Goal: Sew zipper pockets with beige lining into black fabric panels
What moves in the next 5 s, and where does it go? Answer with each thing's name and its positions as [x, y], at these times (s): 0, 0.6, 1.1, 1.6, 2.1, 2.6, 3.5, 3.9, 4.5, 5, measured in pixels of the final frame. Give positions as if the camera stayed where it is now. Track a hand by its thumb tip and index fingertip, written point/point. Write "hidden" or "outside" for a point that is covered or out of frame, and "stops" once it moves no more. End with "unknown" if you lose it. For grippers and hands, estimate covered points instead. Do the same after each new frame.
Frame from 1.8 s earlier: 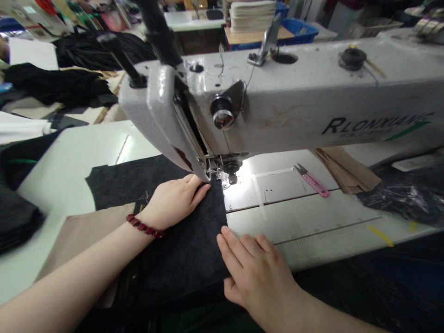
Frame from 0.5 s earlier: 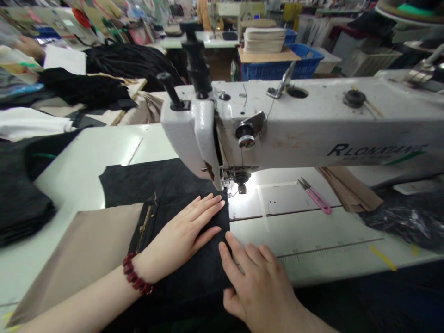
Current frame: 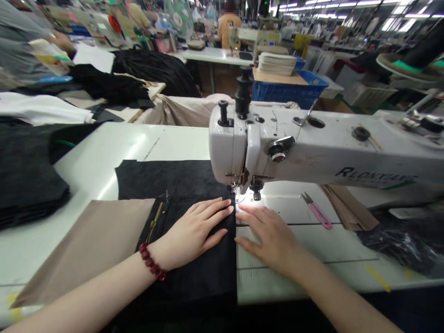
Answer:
black fabric panel with zipper and beige pocket lining: [165, 231] [162, 227] [165, 218] [164, 218] [166, 215] [167, 222] [172, 250] [179, 247] [179, 235] [164, 229]
left hand: [226, 232]/[234, 211] [223, 231]/[232, 213] [223, 224]/[232, 208] [223, 223]/[233, 208] [223, 221]/[234, 205] [218, 242]/[229, 217] [208, 289]/[226, 271] [211, 279]/[224, 261] [215, 251]/[233, 230] [215, 250]/[234, 230]
right hand: [237, 242]/[237, 219] [241, 222]/[233, 204] [240, 221]/[234, 199] [240, 220]/[234, 198] [240, 221]/[236, 202] [255, 231]/[250, 218] [243, 315]/[228, 291] [237, 307]/[229, 273] [236, 305]/[226, 274] [236, 297]/[226, 273]

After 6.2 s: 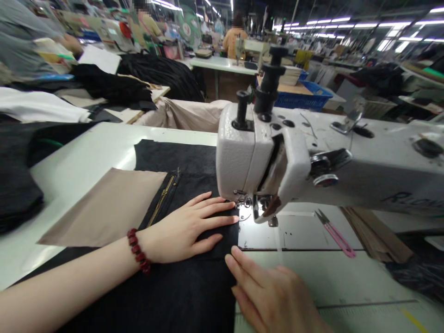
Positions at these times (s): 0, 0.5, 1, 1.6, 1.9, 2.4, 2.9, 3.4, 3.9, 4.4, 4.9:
black fabric panel with zipper and beige pocket lining: [170, 209] [171, 204] [176, 189] [177, 184] [176, 185] [159, 215] [169, 307] [176, 317] [175, 307] [175, 331] [175, 324]
left hand: [219, 238]/[238, 220] [212, 236]/[234, 227] [208, 224]/[230, 222] [213, 211]/[234, 210] [212, 210]/[235, 209] [195, 209]/[198, 191] [227, 253]/[237, 222] [230, 258]/[243, 224] [185, 247]/[193, 212] outside/[205, 303] outside
right hand: [241, 285]/[229, 260] [240, 265]/[229, 239] [242, 244]/[231, 222] [245, 234]/[235, 219] [245, 232]/[234, 218] [257, 225]/[258, 231] [262, 254]/[251, 230] [264, 252]/[253, 225] [271, 303]/[255, 271] outside outside/[230, 332]

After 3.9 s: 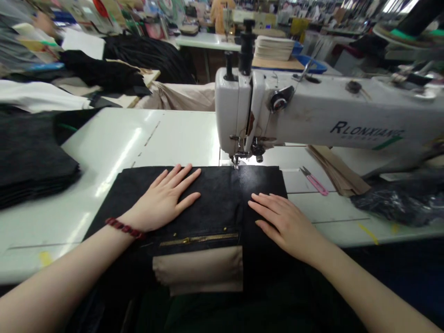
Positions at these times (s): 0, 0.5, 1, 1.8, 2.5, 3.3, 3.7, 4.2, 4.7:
black fabric panel with zipper and beige pocket lining: [194, 228] [197, 232] [196, 232] [191, 239] [194, 238] stops
left hand: [195, 196]/[198, 172] [206, 257]/[215, 219] [223, 302]/[236, 280] outside/[172, 302] [176, 317]/[173, 279] [222, 277]/[218, 246] [232, 261]/[223, 244] [199, 264]/[194, 263] outside/[97, 327]
right hand: [261, 222]/[249, 205] [257, 292]/[250, 276] [242, 252]/[233, 235] [238, 229]/[235, 226] [254, 256]/[232, 243] [234, 307]/[231, 302] [251, 281]/[240, 270] [253, 248]/[237, 244] [243, 256]/[227, 246]

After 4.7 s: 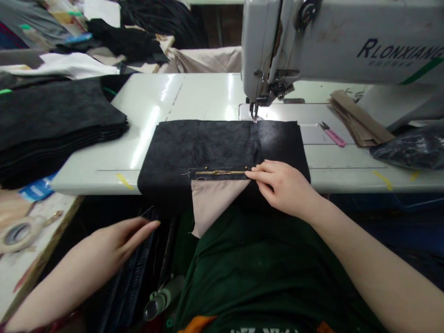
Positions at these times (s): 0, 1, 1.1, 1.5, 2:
left hand: [158, 218]/[158, 219] [162, 187]/[153, 173] [200, 191]/[192, 168] [233, 198]/[246, 175] [232, 199]/[249, 177]
right hand: [260, 181]/[246, 175] [259, 180]/[246, 171] [261, 179]/[247, 166] [295, 156]/[284, 149] [359, 117]/[354, 119]

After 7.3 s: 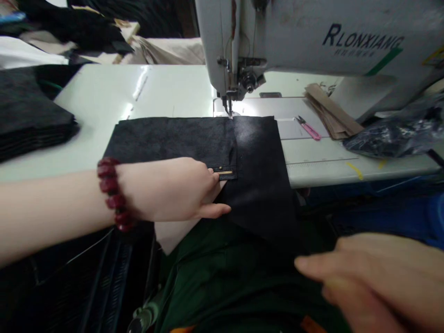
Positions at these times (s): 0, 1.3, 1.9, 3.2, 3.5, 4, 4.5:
black fabric panel with zipper and beige pocket lining: hidden [191, 173] [193, 172] [189, 165] [188, 164] [188, 166] [191, 168]
right hand: [300, 261]/[288, 264] [247, 178]/[236, 172] [239, 172]/[235, 174] [248, 185]/[229, 175] [243, 184]/[225, 171] [240, 188]/[222, 176] [242, 190]/[224, 177]

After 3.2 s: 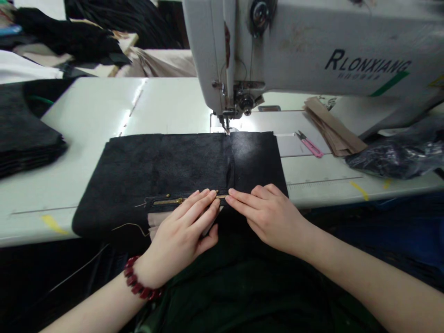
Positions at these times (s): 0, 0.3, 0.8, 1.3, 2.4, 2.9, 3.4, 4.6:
black fabric panel with zipper and beige pocket lining: [184, 190] [183, 190] [183, 190] [187, 191] [192, 194] stops
left hand: [214, 226]/[224, 203] [213, 226]/[223, 203] [200, 163]/[200, 140] [199, 162]/[197, 139] [220, 174]/[229, 176] [239, 165]/[234, 165] [236, 168]/[230, 164] [229, 161]/[225, 153]
right hand: [248, 212]/[228, 199] [242, 211]/[223, 197] [240, 215]/[220, 201] [242, 216]/[222, 201] [241, 215]/[226, 202] stops

